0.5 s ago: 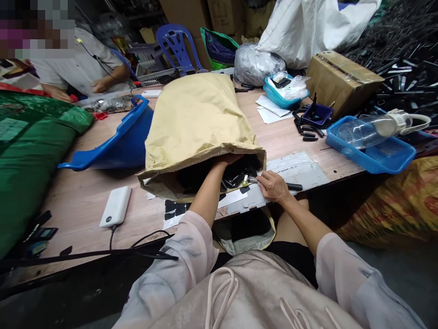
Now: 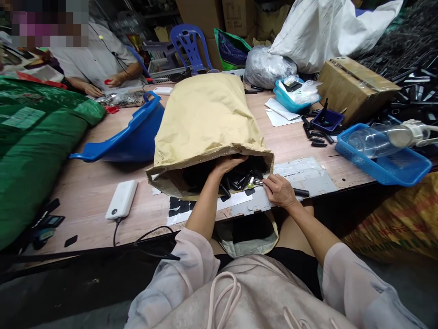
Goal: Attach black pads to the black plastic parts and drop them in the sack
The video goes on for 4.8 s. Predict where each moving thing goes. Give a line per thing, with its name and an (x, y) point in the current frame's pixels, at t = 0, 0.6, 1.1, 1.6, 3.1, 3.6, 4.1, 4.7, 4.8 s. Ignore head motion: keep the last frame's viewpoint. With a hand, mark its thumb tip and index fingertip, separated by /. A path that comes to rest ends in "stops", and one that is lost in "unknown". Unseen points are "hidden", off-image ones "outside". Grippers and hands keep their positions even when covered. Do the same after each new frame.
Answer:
small mallet with yellow tip: (279, 187) (281, 187) (281, 186) (280, 187) (282, 186) (280, 185) (276, 192) (273, 213) (274, 214)
black plastic part: hidden hidden (228, 198) (229, 195) (240, 206) (240, 201) stops
left hand: (242, 156)/(235, 146) (212, 157)/(201, 151) (212, 162)/(204, 159) (231, 200)/(227, 201) (239, 212)/(238, 208) (237, 205)/(239, 199) (238, 204)/(238, 199) stops
right hand: (265, 185)/(262, 182) (265, 185)/(263, 182) (265, 184)/(263, 182) (264, 184)/(262, 181) (268, 184)/(266, 180) (268, 182)/(263, 177) (270, 189)/(263, 185) (271, 212)/(266, 204) (271, 212)/(266, 203)

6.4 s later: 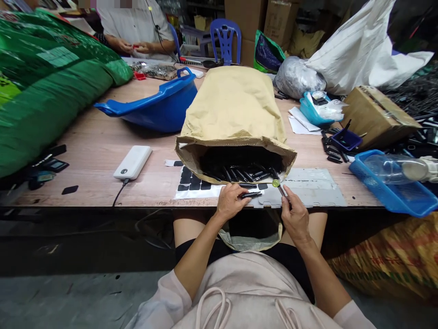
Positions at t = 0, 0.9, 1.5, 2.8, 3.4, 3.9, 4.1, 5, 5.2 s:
small mallet with yellow tip: (288, 202) (311, 195) (312, 195) (313, 195) (283, 211) (270, 212) (274, 211) (302, 208) (301, 208)
black plastic part: hidden hidden (246, 185) (248, 192) (248, 193) (248, 192) (248, 192) (251, 198) (253, 216)
left hand: (249, 198)/(249, 193) (253, 233)/(254, 229) (244, 188)/(245, 185) (247, 196)/(246, 191) (248, 196)/(246, 192) (249, 197)/(246, 193) (249, 197)/(247, 193) (252, 203)/(249, 199) (252, 219)/(251, 213)
right hand: (285, 198)/(282, 186) (300, 187)/(299, 181) (300, 187)/(299, 181) (302, 188)/(304, 182) (283, 208)/(280, 202) (267, 208)/(259, 196) (271, 208)/(264, 195) (297, 202)/(292, 194) (297, 203)/(293, 194)

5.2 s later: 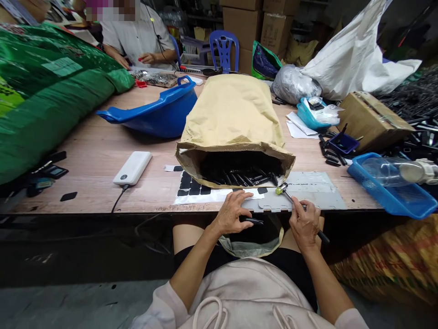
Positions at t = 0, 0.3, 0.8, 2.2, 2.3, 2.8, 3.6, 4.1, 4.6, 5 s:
small mallet with yellow tip: (301, 212) (301, 212) (301, 212) (300, 212) (301, 212) (302, 212) (273, 225) (268, 227) (277, 222) (285, 220)
black plastic part: hidden hidden hidden (232, 185) (243, 195) (246, 199) (248, 201) stops
left hand: (251, 224)/(251, 218) (250, 228)/(250, 221) (252, 224)/(251, 220) (231, 187)/(232, 183) (244, 195)/(246, 192) (247, 202)/(248, 193) (251, 203)/(251, 198) stops
right hand: (296, 208)/(292, 198) (296, 209)/(292, 198) (296, 210)/(291, 198) (295, 209)/(290, 198) (295, 209)/(291, 198) (296, 211)/(296, 202) (274, 239)/(272, 219) (271, 239)/(267, 219) (279, 236)/(278, 217) (284, 234)/(286, 216)

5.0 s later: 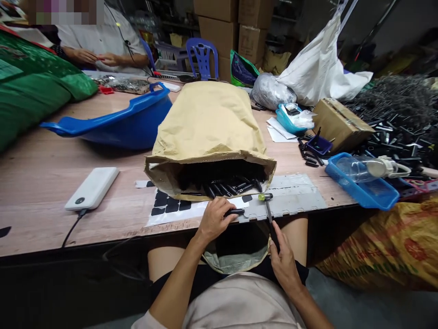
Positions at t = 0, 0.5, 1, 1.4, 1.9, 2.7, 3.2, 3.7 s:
small mallet with yellow tip: (272, 226) (269, 219) (268, 218) (268, 219) (270, 226) (251, 234) (249, 235) (262, 229)
black plastic part: (234, 212) (242, 242) hidden hidden hidden hidden hidden hidden
black plastic part: hidden hidden hidden (204, 188) (233, 208) stops
left hand: (237, 215)/(235, 211) (245, 248)/(243, 239) (216, 189)/(207, 194) (208, 193)/(206, 195) (235, 211)/(234, 205) stops
right hand: (272, 241)/(272, 222) (267, 236)/(270, 218) (266, 236)/(269, 217) (266, 237)/(268, 217) (268, 237)/(270, 221) (255, 250)/(250, 234) (253, 250)/(248, 236) (264, 247)/(262, 228)

